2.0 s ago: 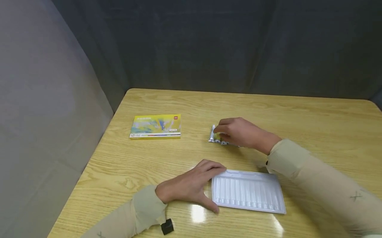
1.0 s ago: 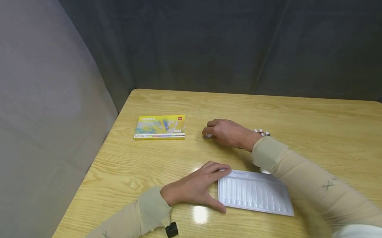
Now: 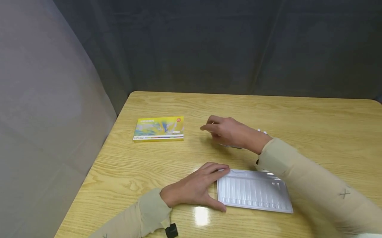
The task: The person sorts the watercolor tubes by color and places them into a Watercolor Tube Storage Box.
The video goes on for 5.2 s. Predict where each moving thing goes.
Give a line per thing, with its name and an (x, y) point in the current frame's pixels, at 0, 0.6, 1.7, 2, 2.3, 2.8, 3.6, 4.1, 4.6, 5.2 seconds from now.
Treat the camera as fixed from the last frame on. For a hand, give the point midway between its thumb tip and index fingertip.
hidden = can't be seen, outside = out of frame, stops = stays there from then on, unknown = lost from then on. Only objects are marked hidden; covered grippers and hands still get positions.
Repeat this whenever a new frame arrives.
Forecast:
white paint tube: hidden (225, 138) (238, 162) (239, 170) (231, 178) (228, 182) (225, 184) stops
right hand: (212, 132) (227, 132) (241, 155) (242, 163) (235, 169) (231, 173) (230, 177) (229, 178) (230, 179) (233, 177)

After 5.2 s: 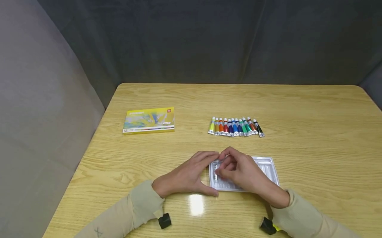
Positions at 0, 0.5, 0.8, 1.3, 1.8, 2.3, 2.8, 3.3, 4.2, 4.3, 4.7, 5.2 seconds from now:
lemon yellow paint tube: (212, 126) (212, 126) (212, 126) (212, 126) (212, 126) (212, 126) (212, 126) (209, 129) (204, 125) (203, 125) (202, 124) (208, 122)
right hand: (224, 166) (223, 163) (226, 157) (228, 142) (233, 122) (226, 121) (218, 125) (217, 127) (210, 127) stops

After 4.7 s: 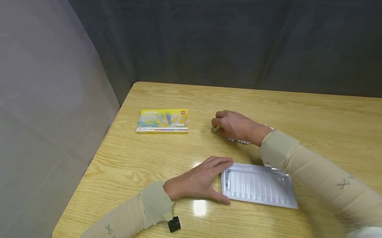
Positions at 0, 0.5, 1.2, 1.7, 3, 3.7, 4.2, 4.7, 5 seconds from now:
lemon yellow paint tube: (217, 128) (223, 127) (231, 133) (237, 139) (242, 171) (236, 176) (235, 180) stops
right hand: (222, 129) (224, 128) (233, 133) (239, 137) (242, 164) (239, 168) (238, 174) (237, 176) (238, 177)

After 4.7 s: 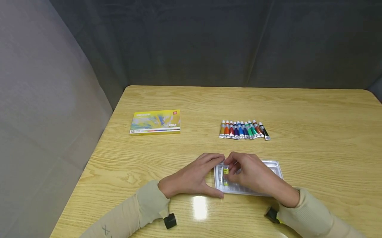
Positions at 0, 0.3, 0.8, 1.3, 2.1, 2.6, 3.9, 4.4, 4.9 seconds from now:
right hand: (229, 170) (230, 171) (230, 171) (231, 163) (233, 161) (237, 155) (231, 129) (227, 131) (225, 131)

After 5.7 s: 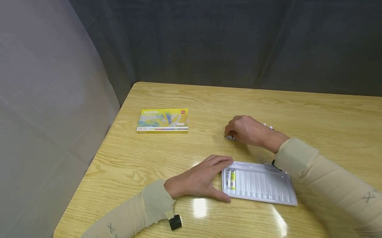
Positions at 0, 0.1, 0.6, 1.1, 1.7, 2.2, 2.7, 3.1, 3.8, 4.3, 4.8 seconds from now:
ochre paint tube: (229, 136) (229, 136) (227, 135) (228, 132) (229, 128) (238, 137) (243, 148) (246, 154) (246, 172) (241, 179) (240, 180)
right hand: (233, 134) (232, 134) (229, 135) (228, 130) (230, 127) (237, 134) (242, 140) (246, 148) (247, 162) (242, 168) (241, 170)

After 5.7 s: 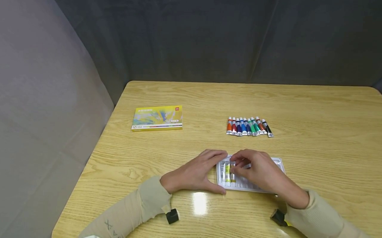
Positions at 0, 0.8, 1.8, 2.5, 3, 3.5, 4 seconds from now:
right hand: (235, 163) (236, 164) (241, 156) (247, 137) (241, 127) (235, 127) (232, 129)

